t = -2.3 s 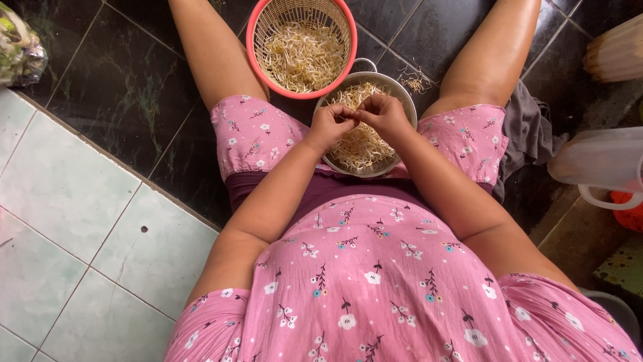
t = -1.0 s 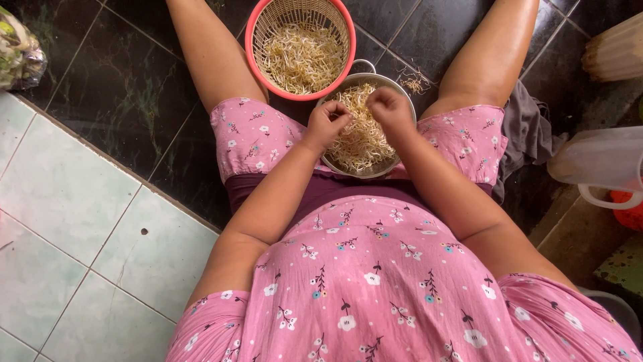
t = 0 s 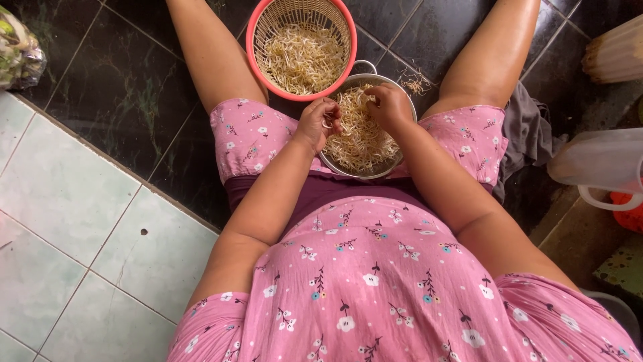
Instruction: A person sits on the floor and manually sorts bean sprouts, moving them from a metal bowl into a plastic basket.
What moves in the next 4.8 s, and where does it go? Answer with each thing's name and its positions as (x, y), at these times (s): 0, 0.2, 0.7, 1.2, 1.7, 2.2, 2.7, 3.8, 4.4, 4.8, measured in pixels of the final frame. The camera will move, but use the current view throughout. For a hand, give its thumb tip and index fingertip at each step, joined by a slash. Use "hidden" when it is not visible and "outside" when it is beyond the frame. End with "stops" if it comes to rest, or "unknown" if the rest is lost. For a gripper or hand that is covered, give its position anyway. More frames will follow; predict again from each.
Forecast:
bean sprout: hidden hidden (374, 96) (376, 110) (364, 111) (357, 117) (356, 121) hidden hidden hidden
left hand: (333, 103)/(337, 105) (334, 102)/(337, 105) (343, 105)/(341, 104) (342, 103)/(343, 102) (363, 116)/(363, 108) (359, 124)/(358, 119) (355, 124)/(356, 121) (340, 105)/(341, 106) (335, 102)/(340, 104) (341, 104)/(344, 105)
right hand: (369, 103)/(367, 94) (369, 101)/(368, 95) (378, 91)/(377, 89) (378, 107)/(379, 104) (368, 107)/(370, 109) (357, 116)/(358, 113) (360, 120)/(361, 119) (430, 74)/(425, 81) (370, 122)/(368, 113) (370, 104)/(371, 98)

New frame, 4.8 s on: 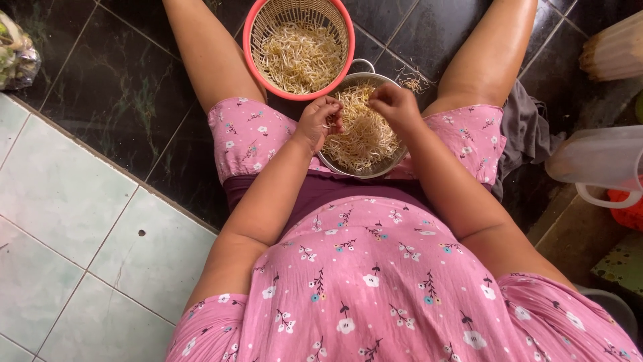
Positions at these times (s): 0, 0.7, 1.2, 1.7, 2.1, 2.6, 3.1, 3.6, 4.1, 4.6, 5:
bean sprout: (367, 106) (359, 110) (355, 119) (353, 118) (355, 118) hidden hidden hidden hidden hidden hidden
bean sprout: hidden hidden hidden hidden hidden hidden (373, 101) (369, 106) (352, 110) (351, 112) (343, 108)
left hand: (338, 104)/(341, 105) (353, 117)/(350, 118) (355, 120)/(351, 121) (353, 120)/(350, 121) (354, 118)/(350, 119) (336, 104)/(341, 105) (341, 106)/(344, 105) (342, 105)/(346, 104) (356, 113)/(353, 108) (353, 115)/(352, 113) (350, 112)/(349, 110)
right hand: (367, 104)/(368, 98) (361, 108)/(363, 101) (359, 119)/(356, 116) (357, 118)/(356, 118) (362, 112)/(360, 112) (372, 109)/(369, 103) (370, 105)/(372, 99) (370, 102)/(372, 102) (358, 109)/(362, 106) (358, 117)/(358, 113) (364, 112)/(361, 109)

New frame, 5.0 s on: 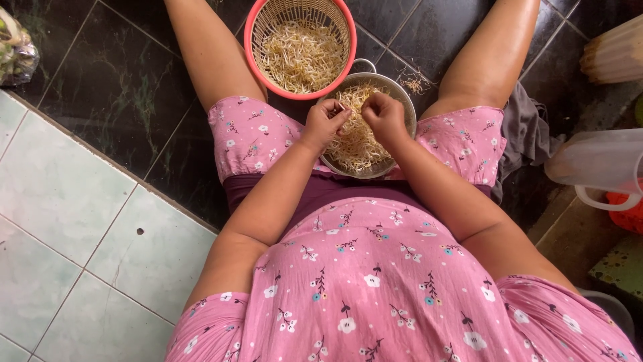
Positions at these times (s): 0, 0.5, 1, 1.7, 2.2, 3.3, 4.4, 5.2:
bean sprout: hidden hidden hidden (378, 100) (358, 114) hidden hidden hidden
left hand: (350, 111)/(349, 110) (331, 100)/(336, 100) (334, 101)/(338, 101) (346, 106)/(348, 103) (357, 117)/(356, 115) (340, 106)/(341, 106) (345, 109)/(347, 110) (356, 115)/(352, 113)
right hand: (364, 112)/(361, 109) (388, 93)/(389, 89) (371, 106)/(374, 105) (378, 98)/(380, 99) (359, 111)/(362, 111) (388, 91)/(391, 91) (368, 111)/(367, 105) (363, 121)/(363, 117)

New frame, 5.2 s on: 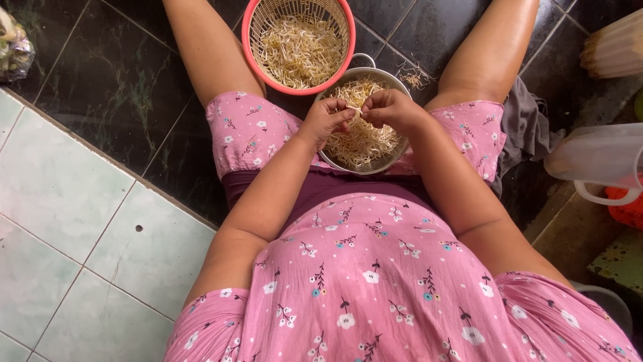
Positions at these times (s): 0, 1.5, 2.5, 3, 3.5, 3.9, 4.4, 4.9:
left hand: (356, 111)/(352, 109) (355, 112)/(352, 109) (322, 89)/(336, 92) (330, 97)/(334, 84) (320, 87)/(336, 92) (324, 89)/(338, 97) (356, 111)/(351, 107) (358, 119)/(352, 115)
right hand: (363, 117)/(363, 113) (356, 114)/(356, 114) (433, 51)/(429, 51) (438, 67)/(432, 45) (373, 89)/(369, 79) (354, 107)/(355, 104) (358, 101)/(358, 99) (354, 109)/(353, 106)

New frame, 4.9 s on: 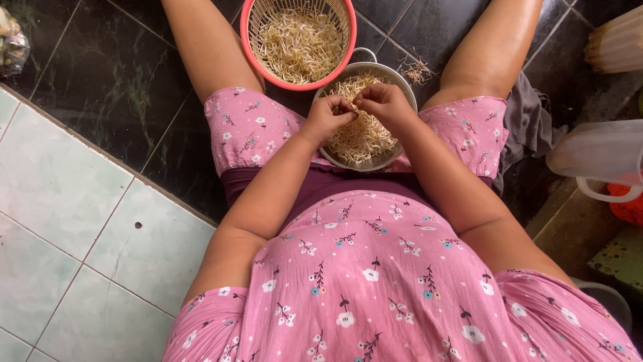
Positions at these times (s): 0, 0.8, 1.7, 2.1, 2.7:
left hand: (359, 115)/(353, 110) (354, 116)/(354, 114) (337, 96)/(340, 101) (342, 95)/(342, 96) (345, 101)/(347, 99)
right hand: (355, 104)/(354, 101) (360, 112)/(357, 109) (371, 110)/(371, 108) (371, 111)/(372, 106) (380, 109)/(385, 108)

